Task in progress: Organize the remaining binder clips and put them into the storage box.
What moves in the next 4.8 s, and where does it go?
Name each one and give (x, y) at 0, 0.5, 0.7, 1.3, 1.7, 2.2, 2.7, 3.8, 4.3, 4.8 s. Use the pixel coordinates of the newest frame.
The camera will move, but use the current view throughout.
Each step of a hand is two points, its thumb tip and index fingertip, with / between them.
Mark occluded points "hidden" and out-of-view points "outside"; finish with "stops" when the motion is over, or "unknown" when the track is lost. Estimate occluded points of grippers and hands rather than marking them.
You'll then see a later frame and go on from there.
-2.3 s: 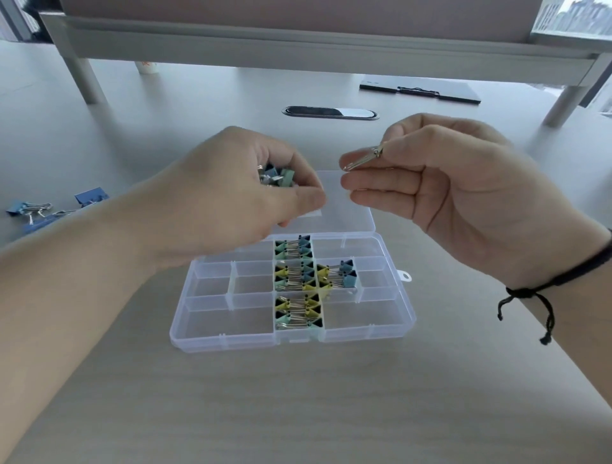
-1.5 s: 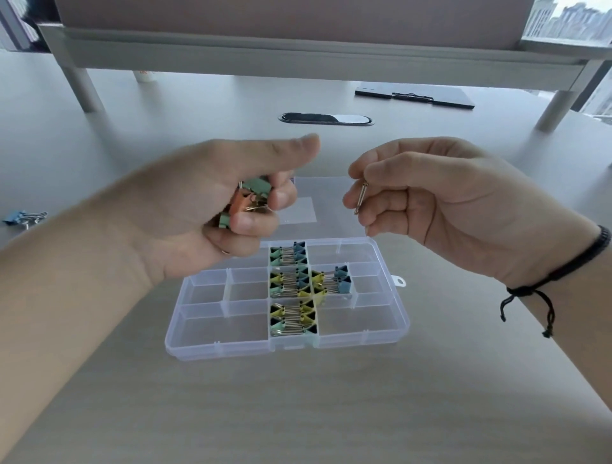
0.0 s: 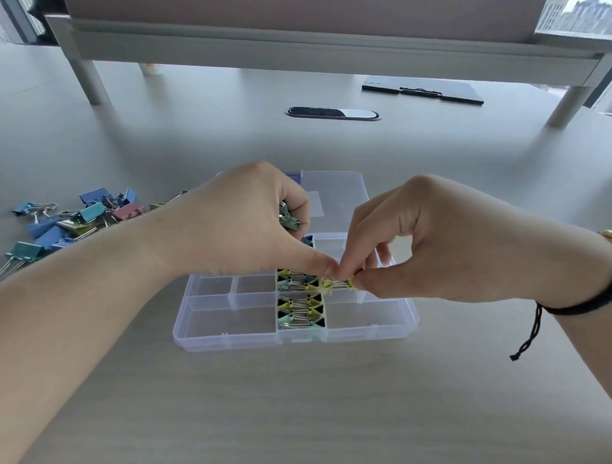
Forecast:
bunch of colored binder clips: (288, 216) (282, 198) (271, 192) (206, 141) (219, 179) (213, 185) (179, 158) (206, 227) (202, 229) (208, 232)
orange binder clip: hidden hidden hidden hidden (207, 194) (232, 208) (228, 204) (240, 257) (234, 262) (233, 265)
left hand: (356, 273)/(289, 247) (357, 227)/(292, 237) (347, 161)/(294, 223) (258, 115)/(250, 186) (236, 114)/(237, 178) (230, 144)/(216, 185) (242, 173)/(247, 184) (252, 251)/(248, 253) (251, 259)/(248, 258) (252, 258)/(241, 260)
right hand: (354, 284)/(333, 288) (351, 284)/(327, 297) (340, 232)/(323, 228) (212, 197)/(219, 202) (211, 210)/(215, 213) (250, 216)/(234, 205) (241, 216)/(228, 209) (247, 265)/(240, 261) (240, 273)/(252, 273) (229, 266)/(269, 275)

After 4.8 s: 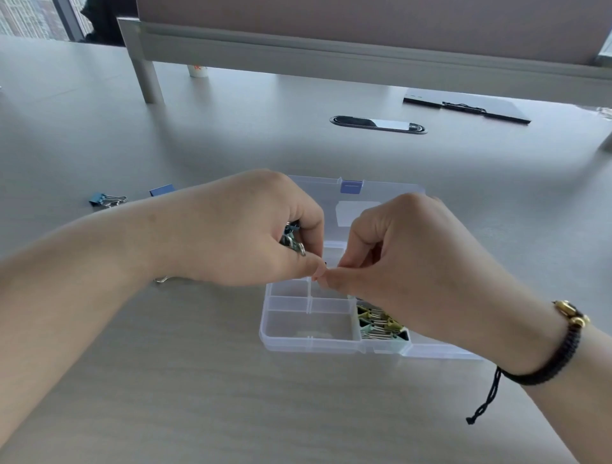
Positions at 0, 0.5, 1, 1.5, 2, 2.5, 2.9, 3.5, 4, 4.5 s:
bunch of colored binder clips: (292, 237) (295, 234) (298, 236) (297, 191) (305, 201) (295, 193) (284, 163) (281, 209) (292, 231) (298, 233)
mint green binder clip: hidden hidden hidden hidden (315, 207) (336, 196) (354, 171) (347, 255) (340, 277) (334, 274)
left hand: (335, 267)/(321, 267) (343, 263)/(322, 261) (340, 259)/(315, 262) (357, 205)/(332, 214) (368, 226)/(334, 226) (361, 216)/(360, 186) (363, 183)/(366, 161) (344, 254)/(328, 246) (345, 274)/(329, 270) (340, 274)/(322, 269)
right hand: (309, 272)/(348, 285) (325, 274)/(343, 282) (315, 271)/(335, 270) (326, 217)/(333, 214) (328, 202)/(324, 201) (350, 197)/(352, 196) (353, 201)/(340, 168) (348, 260)/(341, 248) (340, 281)/(344, 279) (325, 280)/(337, 273)

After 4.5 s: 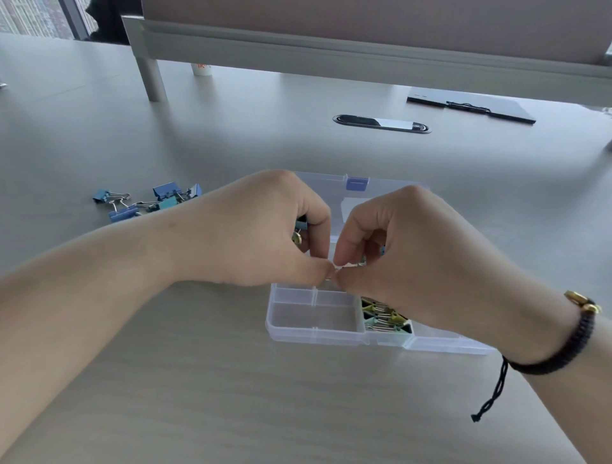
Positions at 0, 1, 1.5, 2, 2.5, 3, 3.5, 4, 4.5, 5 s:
bunch of colored binder clips: (300, 231) (304, 174) (296, 213) (289, 198) (286, 176) (288, 175) (284, 194) (297, 227) (308, 234) (291, 198)
mint green binder clip: (337, 272) (348, 277) stops
mint green binder clip: hidden hidden (316, 206) (349, 180) (362, 186) (355, 193) (337, 237) (334, 278) (337, 279) (323, 280)
left hand: (342, 272)/(324, 267) (375, 155)/(337, 205) (354, 155)/(312, 198) (338, 147)/(315, 187) (359, 200)/(344, 210) (357, 200)/(363, 202) (348, 236)/(340, 232) (348, 274)/(330, 259) (347, 273)/(331, 261) (350, 225)/(335, 231)
right hand: (327, 278)/(339, 272) (312, 220)/(314, 222) (317, 210)/(332, 211) (354, 186)/(356, 166) (349, 205)/(359, 184) (333, 205)/(346, 203) (349, 226)/(350, 230) (344, 282)/(351, 287) (343, 270)/(342, 277) (335, 294)/(315, 307)

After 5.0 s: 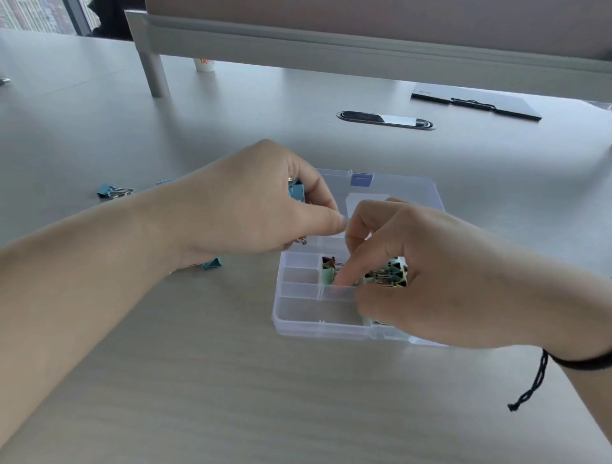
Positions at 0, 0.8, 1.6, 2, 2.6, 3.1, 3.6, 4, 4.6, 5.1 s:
bunch of colored binder clips: (296, 192) (293, 197) (304, 215) (303, 199) (300, 174) (293, 214) (301, 225) (298, 213) (297, 211) (299, 217)
orange binder clip: hidden hidden (324, 209) (336, 203) (357, 184) (352, 276) (355, 281) stops
left hand: (356, 220)/(340, 226) (340, 210)/(327, 227) (368, 166)/(347, 207) (368, 167)/(344, 202) (365, 206)/(351, 204) (360, 264)/(347, 249) (356, 270)/(344, 255) (355, 239)/(339, 244) (360, 238)/(334, 249) (362, 242)/(333, 256)
right hand: (341, 289)/(321, 302) (321, 301)/(313, 306) (332, 200)/(338, 205) (343, 192)/(355, 207) (358, 182)/(369, 173) (355, 276)/(339, 280) (351, 283)/(325, 289) (347, 302)/(331, 298) (327, 301)/(319, 295) (311, 278)/(318, 294)

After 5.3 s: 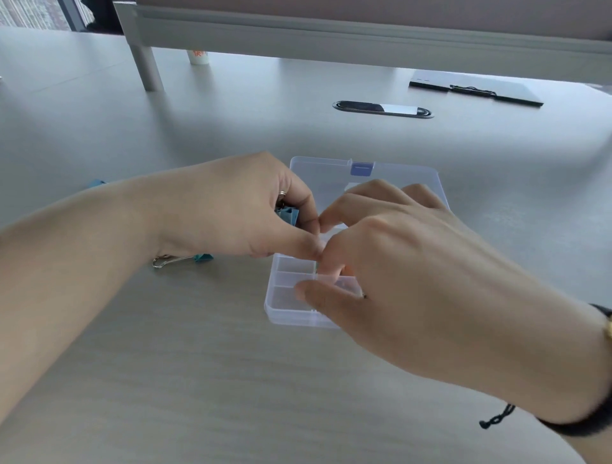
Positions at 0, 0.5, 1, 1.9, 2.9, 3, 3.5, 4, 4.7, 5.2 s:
bunch of colored binder clips: (287, 212) (286, 203) (304, 224) (290, 205) (290, 224) (289, 224) (291, 222) (289, 217) (286, 191) (271, 194)
orange binder clip: hidden hidden hidden (318, 197) (325, 272) (324, 272) (323, 273) (320, 276) (314, 278) (314, 278)
left hand: (341, 251)/(320, 248) (337, 238)/(312, 244) (366, 144)/(343, 211) (359, 155)/(334, 222) (346, 269)/(335, 265) (346, 269)/(333, 264) (352, 270)/(332, 261) (350, 268)/(339, 255) (331, 122)/(322, 196) (333, 115)/(311, 192)
right hand: (285, 271)/(320, 284) (293, 263)/(316, 264) (315, 204)/(318, 214) (342, 184)/(340, 201) (339, 274)/(345, 278) (338, 276)/(337, 268) (348, 273)/(338, 283) (351, 268)/(344, 284) (331, 203)/(321, 174) (284, 168)/(281, 182)

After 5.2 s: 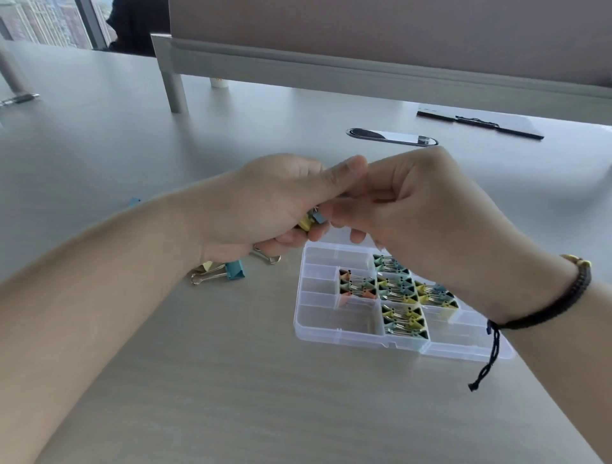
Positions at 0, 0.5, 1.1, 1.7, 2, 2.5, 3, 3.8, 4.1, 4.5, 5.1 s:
bunch of colored binder clips: (305, 223) (275, 221) (291, 238) (274, 252) (271, 255) (280, 257) (300, 244) (298, 228) (292, 225) (288, 222) (284, 207)
blue binder clip: (318, 215) (326, 255) (321, 257) (322, 259) (323, 259) (320, 273) (324, 274) (326, 273) (333, 279) stops
small binder clip: hidden hidden hidden hidden hidden hidden hidden hidden hidden (337, 211) (328, 247)
left hand: (367, 161)/(338, 221) (322, 210)/(287, 231) (308, 273)/(308, 273) (309, 261)/(305, 270) (309, 260)/(305, 269) (311, 275)/(306, 274) (312, 271)/(310, 274) (316, 254)/(315, 255) (332, 216)/(343, 211) (344, 206)/(334, 218) (333, 252)/(321, 249)
right hand: (320, 202)/(318, 215) (314, 259)/(323, 256) (310, 261)/(328, 265) (309, 266)/(337, 271) (310, 266)/(336, 269) (323, 270)/(337, 280) (323, 273)/(319, 268) (319, 277)/(322, 268) (339, 211)/(334, 197) (327, 215)/(331, 222) (337, 249)/(333, 248)

